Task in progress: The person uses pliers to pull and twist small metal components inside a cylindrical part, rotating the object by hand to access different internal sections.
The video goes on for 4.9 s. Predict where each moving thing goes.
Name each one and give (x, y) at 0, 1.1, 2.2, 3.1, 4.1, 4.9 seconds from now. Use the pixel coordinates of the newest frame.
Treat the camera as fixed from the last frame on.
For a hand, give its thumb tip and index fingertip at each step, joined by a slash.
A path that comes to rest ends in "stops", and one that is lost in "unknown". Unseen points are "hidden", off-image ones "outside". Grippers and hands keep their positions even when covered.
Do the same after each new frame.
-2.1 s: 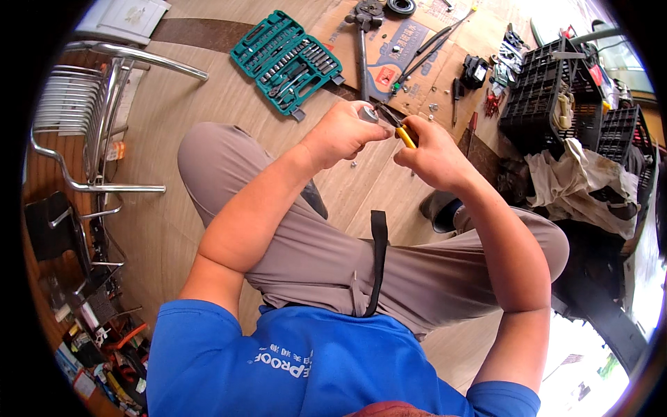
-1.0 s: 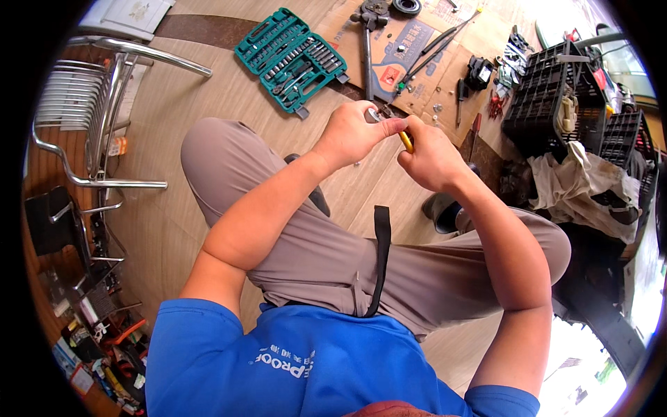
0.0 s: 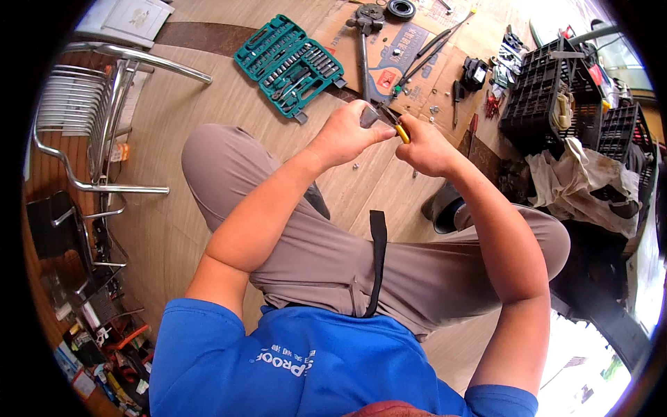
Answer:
yellow-handled pliers: (396, 125) (396, 127) (393, 134) (393, 139) stops
small gray cylindrical motor: (368, 117) (366, 121) (365, 119) (365, 128) stops
left hand: (391, 130)/(376, 118) (391, 137)/(376, 125) (396, 132)/(387, 134) (390, 152)/(387, 141) (383, 146)/(363, 141) (375, 139)/(367, 133)
right hand: (399, 147)/(404, 135) (399, 153)/(401, 137) (400, 151)/(403, 136) (404, 161)/(408, 148) (398, 168)/(398, 149) (397, 161)/(401, 149)

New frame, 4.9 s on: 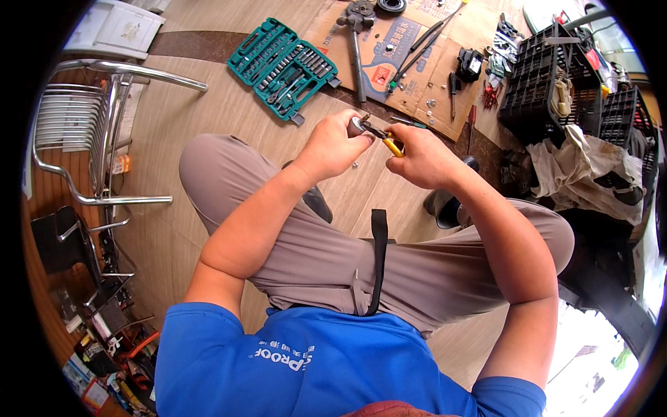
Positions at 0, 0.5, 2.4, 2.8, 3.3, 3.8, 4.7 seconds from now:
yellow-handled pliers: (386, 140) (385, 137) (390, 134) (393, 128) (389, 134) stops
left hand: (370, 138)/(362, 132) (370, 135)/(365, 127) (384, 137)/(375, 126) (370, 128)/(365, 126) (372, 131)/(365, 127) (374, 134)/(361, 129) (372, 137)/(363, 124)
right hand: (393, 159)/(398, 146) (385, 159)/(390, 150) (394, 157)/(395, 142) (399, 153)/(401, 138) (397, 156)/(400, 140) (397, 157)/(400, 146) (378, 153)/(393, 155)

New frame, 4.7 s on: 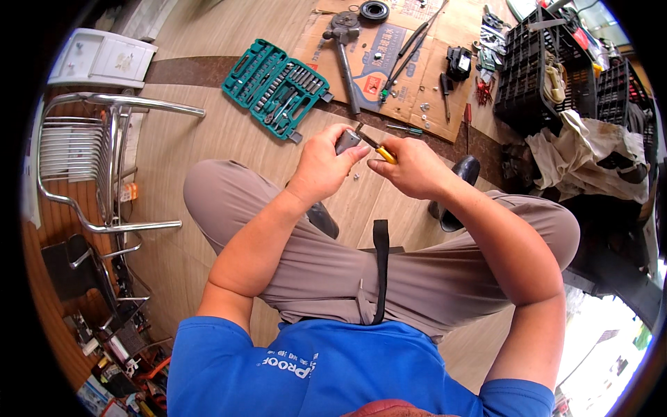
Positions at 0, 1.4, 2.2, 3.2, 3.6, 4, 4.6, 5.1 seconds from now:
left hand: (363, 149)/(354, 137) (364, 147)/(360, 132) (382, 159)/(361, 146) (365, 146)/(362, 126) (364, 147)/(358, 126) (359, 145)/(351, 126) (361, 148)/(352, 125) (363, 144)/(357, 129)
right hand: (370, 165)/(386, 164) (382, 152)/(382, 124) (382, 160)/(390, 147) (377, 155)/(387, 143) (376, 155)/(387, 154) (391, 160)/(383, 148) (392, 156)/(386, 146) (389, 154)/(385, 148)

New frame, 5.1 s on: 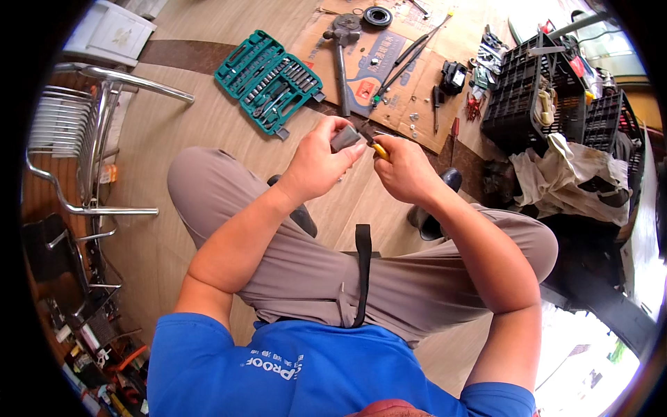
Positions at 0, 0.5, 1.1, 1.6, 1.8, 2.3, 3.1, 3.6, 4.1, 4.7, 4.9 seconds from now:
left hand: (356, 147)/(351, 132) (355, 147)/(350, 131) (355, 153)/(349, 128) (362, 155)/(355, 157) (363, 152)/(353, 156) (365, 159)/(348, 143) (361, 153)/(353, 142) (358, 150)/(355, 148) (355, 145)/(349, 141) stops
right hand: (381, 160)/(376, 153) (372, 166)/(371, 162) (365, 158)/(374, 156) (367, 160)/(375, 158) (366, 162)/(370, 156) (368, 166)/(370, 159) (367, 157)/(379, 155) (376, 167)/(368, 150) (372, 166)/(363, 161) (364, 153)/(368, 173) (367, 152)/(368, 169)

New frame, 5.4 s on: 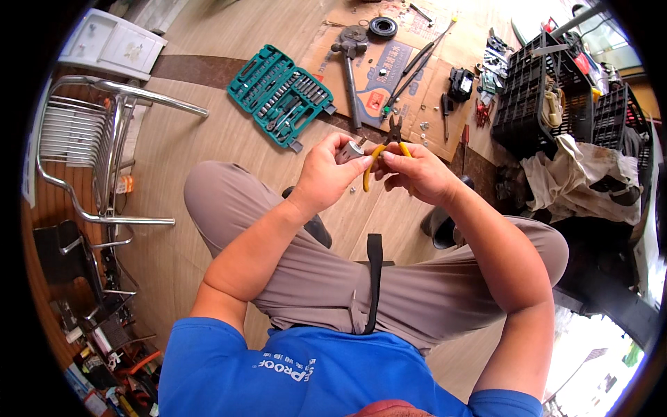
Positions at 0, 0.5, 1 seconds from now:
right hand: (384, 151)/(369, 153) (392, 133)/(382, 145) (387, 135)/(375, 146)

